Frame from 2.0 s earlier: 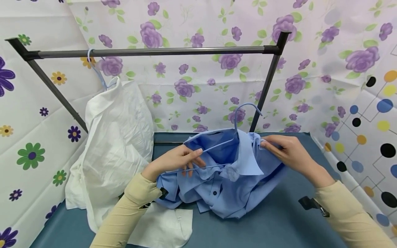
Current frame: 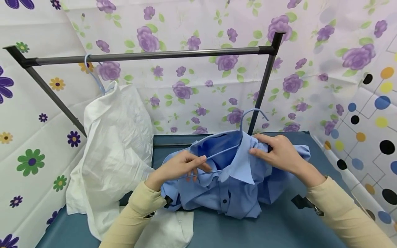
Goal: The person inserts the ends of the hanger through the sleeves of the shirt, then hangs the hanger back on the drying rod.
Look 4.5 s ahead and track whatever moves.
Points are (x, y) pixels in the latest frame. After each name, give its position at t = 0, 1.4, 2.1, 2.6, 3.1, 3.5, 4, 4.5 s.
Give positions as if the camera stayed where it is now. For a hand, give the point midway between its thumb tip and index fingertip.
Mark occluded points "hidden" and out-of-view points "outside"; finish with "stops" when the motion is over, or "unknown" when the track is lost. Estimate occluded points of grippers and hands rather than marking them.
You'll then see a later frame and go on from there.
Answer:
blue plastic hanger: (242, 132) (254, 133) (258, 132) (262, 130) (267, 128) (267, 131) (264, 132) (270, 119)
left hand: (206, 165) (190, 149) (193, 150) (204, 162) (192, 166) (178, 159) (173, 155) (186, 162)
right hand: (244, 146) (244, 151) (247, 150) (251, 149) (259, 147) (255, 148) (252, 150) (263, 143)

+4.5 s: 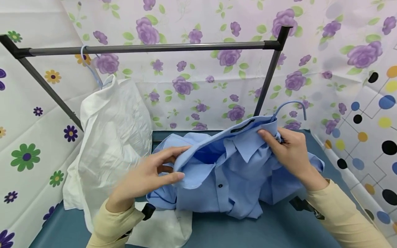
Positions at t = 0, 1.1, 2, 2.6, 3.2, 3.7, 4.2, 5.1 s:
light blue button-up shirt: (231, 174) (231, 174) (230, 180) (231, 180) (228, 181) (227, 169) (229, 138) (230, 116)
blue plastic hanger: (274, 117) (274, 118) (262, 130) (254, 129) (236, 138) (218, 117) (191, 75) (143, 43)
left hand: (187, 161) (209, 164) (205, 170) (197, 170) (187, 166) (171, 151) (157, 133) (145, 117)
right hand: (266, 142) (259, 138) (253, 149) (260, 146) (262, 140) (289, 137) (258, 179) (279, 147)

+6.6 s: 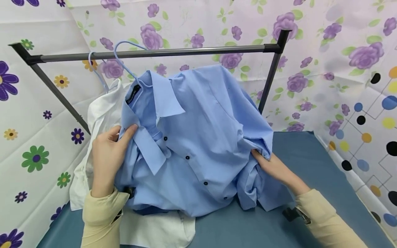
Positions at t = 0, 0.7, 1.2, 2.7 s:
light blue button-up shirt: (194, 145) (182, 144) (163, 146) hidden
blue plastic hanger: (138, 81) (127, 81) (109, 83) hidden
white shirt: (93, 141) (87, 139) (70, 141) hidden
blue plastic hanger: (104, 83) (103, 83) (93, 83) hidden
left hand: (126, 136) (118, 130) (103, 130) unknown
right hand: (249, 147) (245, 146) (239, 156) unknown

